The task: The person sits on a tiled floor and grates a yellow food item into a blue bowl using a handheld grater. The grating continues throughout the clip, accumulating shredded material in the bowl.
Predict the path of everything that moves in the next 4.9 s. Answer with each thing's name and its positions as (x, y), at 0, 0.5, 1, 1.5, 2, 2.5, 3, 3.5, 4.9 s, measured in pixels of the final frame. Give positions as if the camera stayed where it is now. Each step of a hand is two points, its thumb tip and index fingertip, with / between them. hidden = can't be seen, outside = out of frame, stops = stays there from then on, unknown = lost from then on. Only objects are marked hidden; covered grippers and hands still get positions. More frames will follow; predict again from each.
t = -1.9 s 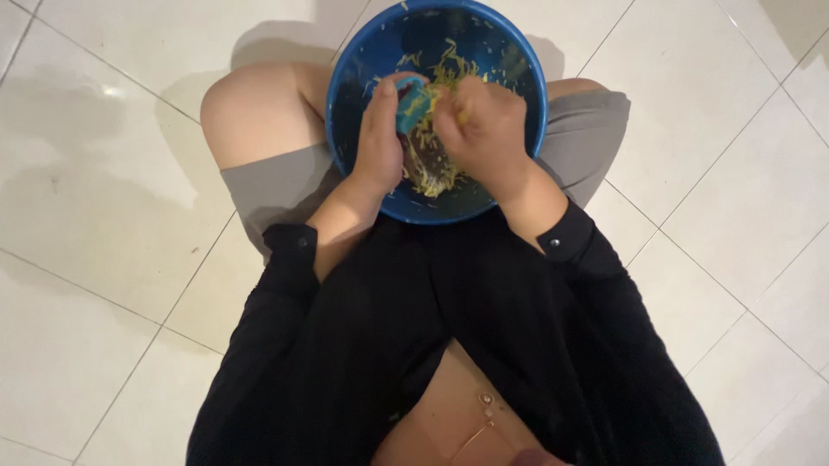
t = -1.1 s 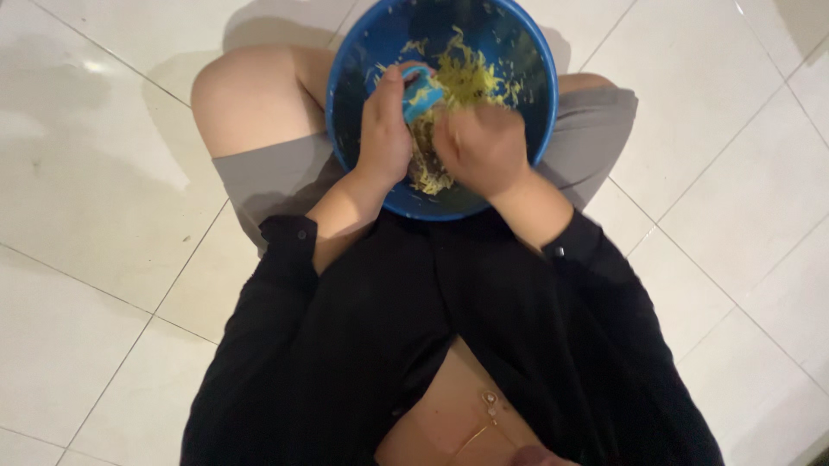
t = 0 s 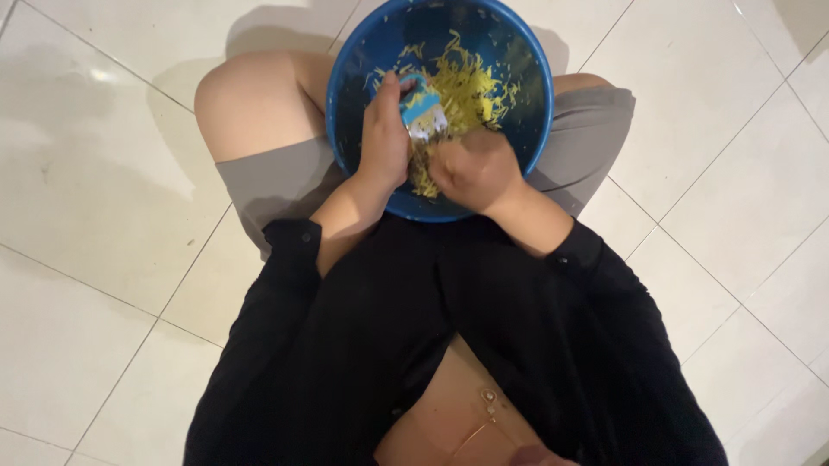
metal grater with blue handle: (425, 126) (420, 124) (433, 146) (417, 130) (424, 132) (427, 139) (421, 138) (396, 112) (411, 127)
yellow food chunk: hidden hidden hidden hidden hidden hidden hidden (488, 120) (434, 117)
left hand: (384, 78)/(420, 82) (381, 72)/(421, 78) (398, 85)/(427, 87) (375, 76)/(415, 79) (386, 80)/(425, 85) (390, 87)/(424, 86) (386, 89)/(419, 86) (327, 93)/(359, 64) (365, 97)/(389, 74)
right hand: (426, 143)/(441, 154) (436, 120)/(457, 140) (438, 122)/(456, 135) (433, 156)/(443, 160) (433, 155)/(444, 160) (435, 134)/(454, 146) (435, 160)/(449, 168) (508, 83)/(503, 99) (438, 126)/(435, 100)

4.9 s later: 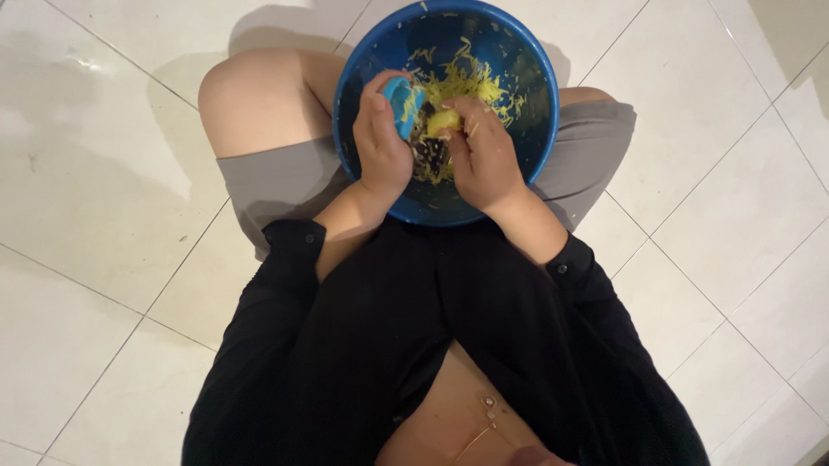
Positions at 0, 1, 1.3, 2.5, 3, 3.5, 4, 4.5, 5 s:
yellow food chunk: (444, 122) (445, 117) (454, 117) hidden hidden (437, 138) (440, 145) (455, 123) (436, 133)
left hand: (375, 98)/(401, 75) (371, 97)/(399, 78) (378, 97)/(406, 80) (362, 82)/(401, 78) (387, 91)/(419, 89) (390, 86)/(422, 89) (371, 83)/(406, 83) (376, 87)/(410, 87) (385, 91)/(415, 87)
right hand: (447, 131)/(447, 105) (442, 130)/(451, 108) (443, 108)/(461, 111) (435, 159)/(449, 164) (439, 140)/(452, 144) (440, 130)/(460, 134) (442, 156)/(456, 140) (456, 130)/(480, 108) (444, 124)/(459, 120)

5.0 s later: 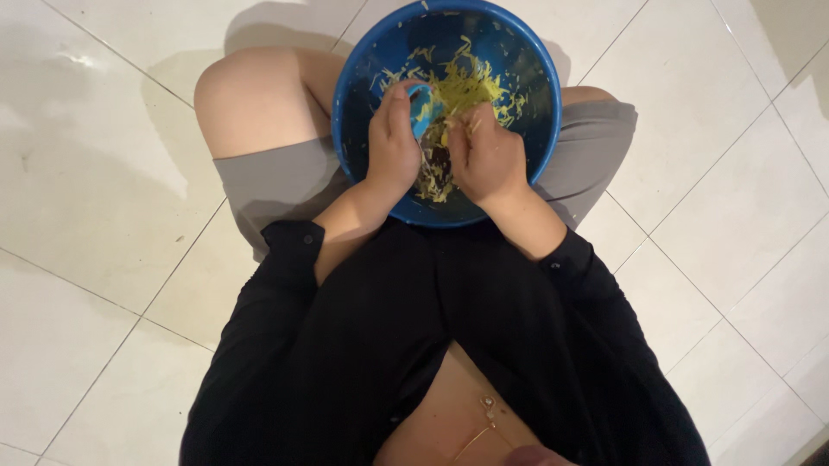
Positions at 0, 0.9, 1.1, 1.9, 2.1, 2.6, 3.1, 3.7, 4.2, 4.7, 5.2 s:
yellow food chunk: (448, 135) hidden hidden (453, 161) (456, 157) (457, 163) (460, 153) (454, 141) (486, 126) (492, 123) (446, 136)
left hand: (398, 92)/(426, 89) (397, 91)/(423, 87) (393, 90)/(420, 86) (406, 101)/(430, 95) (396, 95)/(426, 90) (382, 94)/(413, 87) (395, 108)/(420, 96) (411, 135)/(410, 98) (422, 114)/(415, 86) (409, 142)/(399, 118) (411, 144)/(398, 115)
right hand: (455, 126)/(471, 122) (454, 132)/(469, 132) (451, 142)/(462, 137) (470, 134)/(470, 107) (481, 127)/(481, 105) (457, 186)/(460, 154) (461, 164)/(467, 133) (455, 155)/(467, 130) (484, 131)/(493, 114) (492, 126)/(501, 105) (450, 143)/(459, 127)

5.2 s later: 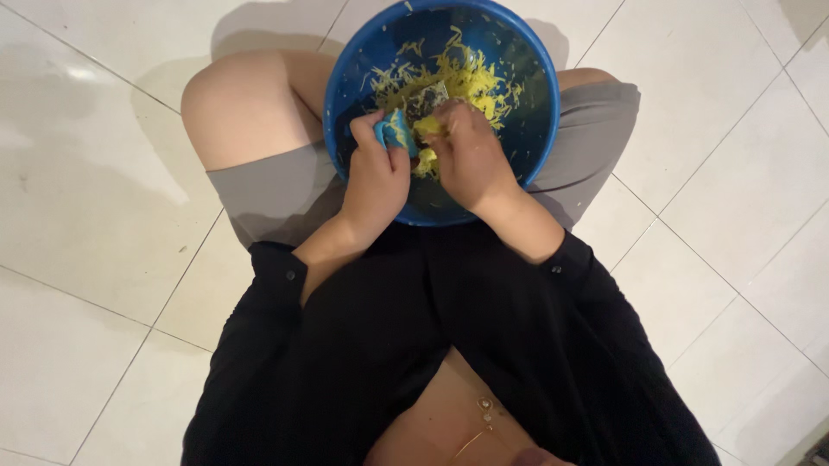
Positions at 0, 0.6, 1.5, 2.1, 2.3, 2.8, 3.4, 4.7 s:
left hand: (395, 137)/(378, 108) (395, 142)/(379, 116) (403, 146)/(386, 123) (405, 149)/(389, 126) (408, 147)/(392, 126) (405, 146)/(387, 122) (404, 149)/(387, 126) (401, 151)/(390, 128)
right hand: (435, 133)/(442, 116) (436, 122)/(445, 109) (446, 118)/(451, 92) (447, 118)/(450, 111) (437, 121)/(440, 111) (444, 121)/(446, 113) (439, 118)/(440, 114) (444, 127)/(438, 119)

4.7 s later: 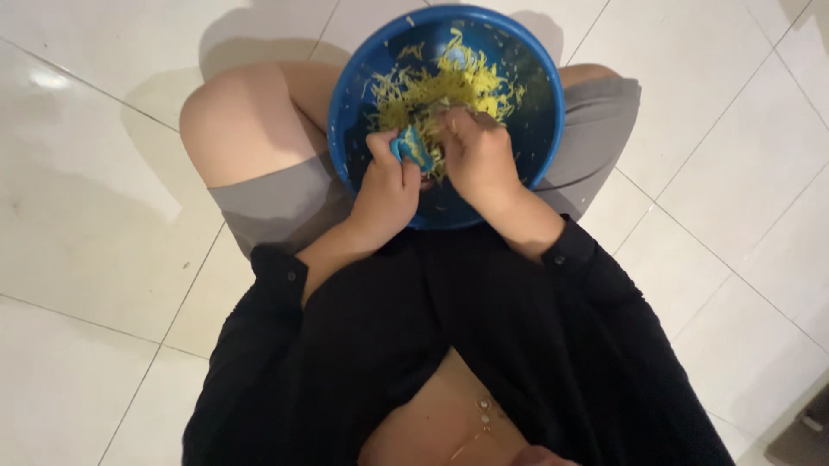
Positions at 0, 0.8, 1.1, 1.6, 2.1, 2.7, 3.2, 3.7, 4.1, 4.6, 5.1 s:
right hand: (449, 130)/(443, 123) (452, 128)/(442, 121) (456, 139)/(440, 127) (448, 134)/(438, 129) (453, 132)/(447, 129) (452, 129)/(446, 126) (448, 137)/(438, 135) (452, 133)/(445, 129) (444, 144)/(434, 138) (445, 132)/(440, 129) (456, 132)/(443, 128)

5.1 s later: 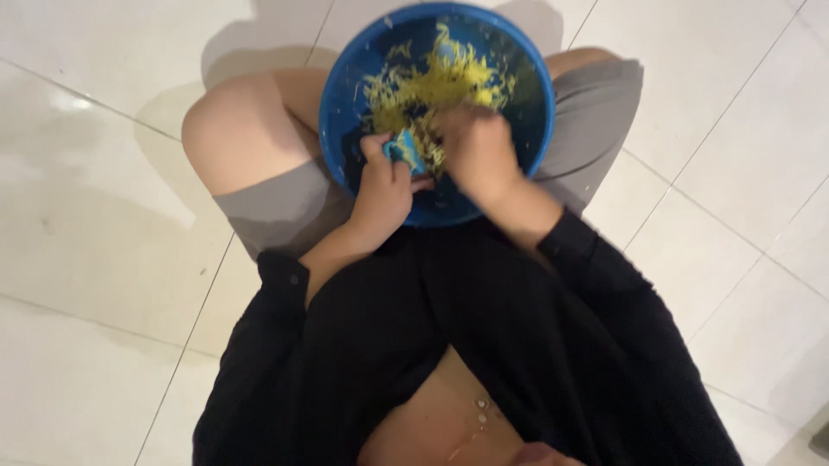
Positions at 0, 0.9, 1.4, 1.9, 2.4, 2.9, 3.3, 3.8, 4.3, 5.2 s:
yellow food chunk: hidden hidden (454, 119) (441, 121) (432, 129) (439, 120) (428, 133) (439, 125) (442, 107) (442, 110)
left hand: (404, 166)/(393, 140) (404, 168)/(396, 143) (391, 163)/(385, 139) (385, 162)/(377, 134) (391, 159)/(379, 133) (397, 162)/(383, 138) stops
right hand: (448, 130)/(434, 127) (440, 138)/(431, 134) (461, 103)/(453, 94) (451, 116)/(453, 100) (432, 137)/(439, 123) (447, 127)/(438, 121) (438, 132)/(430, 126) (436, 124)/(438, 122) stops

